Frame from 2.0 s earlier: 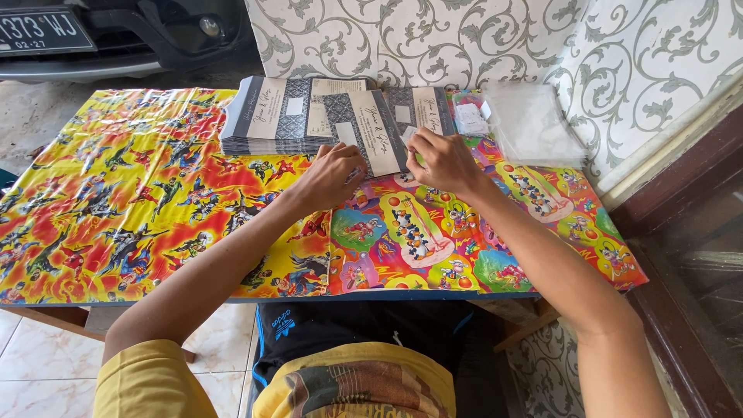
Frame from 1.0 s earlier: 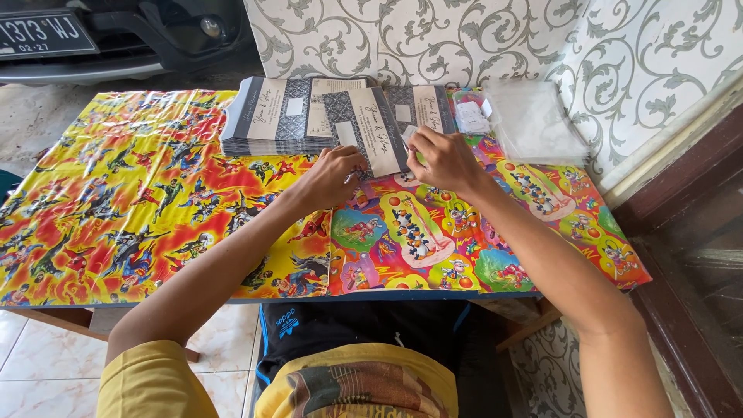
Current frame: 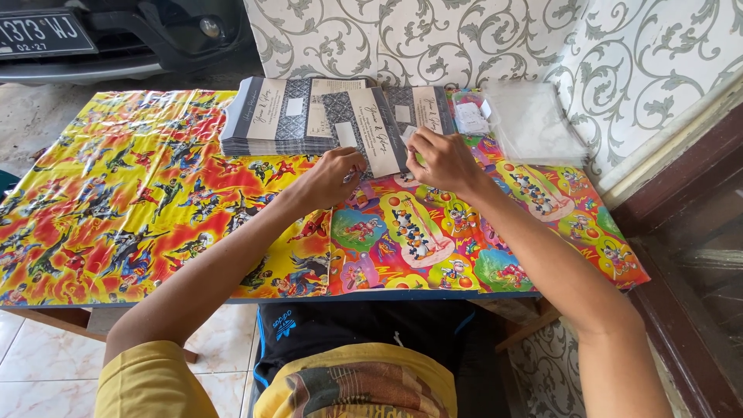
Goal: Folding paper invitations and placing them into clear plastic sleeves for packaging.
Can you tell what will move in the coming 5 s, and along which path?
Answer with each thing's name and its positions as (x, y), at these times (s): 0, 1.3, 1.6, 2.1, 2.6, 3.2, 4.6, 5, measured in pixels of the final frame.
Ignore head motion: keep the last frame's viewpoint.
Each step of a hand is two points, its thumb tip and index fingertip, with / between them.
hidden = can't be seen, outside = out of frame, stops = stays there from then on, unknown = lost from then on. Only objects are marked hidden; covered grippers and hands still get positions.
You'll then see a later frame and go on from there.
small white name label: hidden hidden hidden hidden (385, 176) (385, 165) (389, 162) (390, 157)
right hand: (412, 150)/(411, 152) (411, 150)/(410, 151) (411, 149)/(410, 151) (411, 151)/(409, 152) (392, 182)/(395, 186) (388, 178)/(393, 176) (396, 173)/(407, 176) (396, 178)/(405, 179)

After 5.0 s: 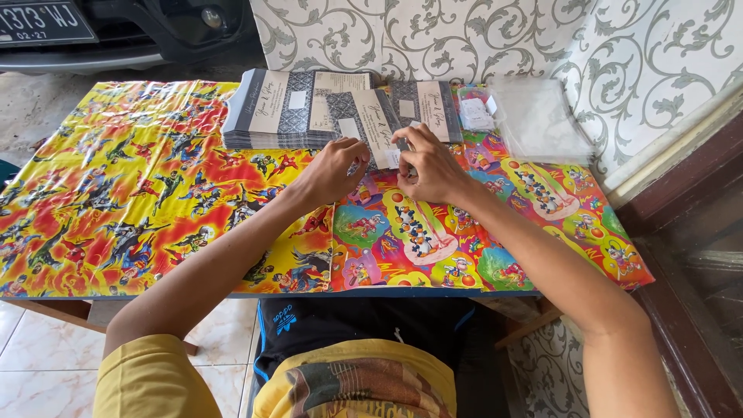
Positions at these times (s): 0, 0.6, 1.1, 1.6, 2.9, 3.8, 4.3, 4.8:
small white name label: (394, 152) (383, 133) stops
left hand: (364, 164)/(368, 164) (366, 173)/(368, 165) (365, 175)/(369, 168) (366, 173)/(370, 166) (352, 148)/(342, 138) (365, 169)/(353, 145) stops
right hand: (400, 174)/(409, 175) (416, 141)/(422, 135) (416, 150)/(419, 145) (416, 153)/(416, 153) (419, 144)/(422, 142) (417, 145)/(425, 139) (408, 136)/(419, 141) (394, 168)/(398, 161)

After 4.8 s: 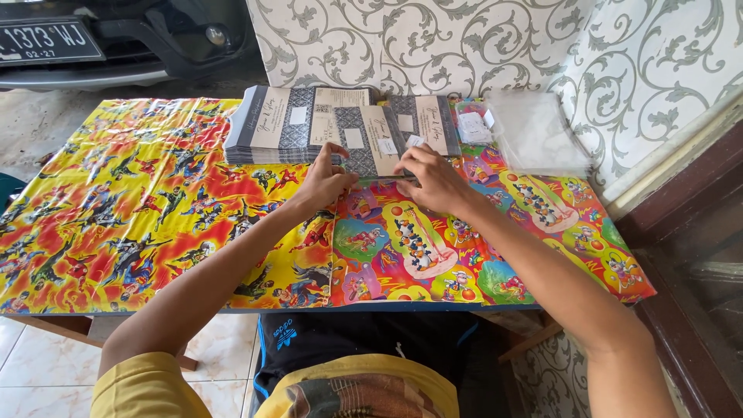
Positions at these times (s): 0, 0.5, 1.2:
left hand: (359, 181)/(353, 159) (373, 187)/(370, 163) (366, 183)/(368, 183)

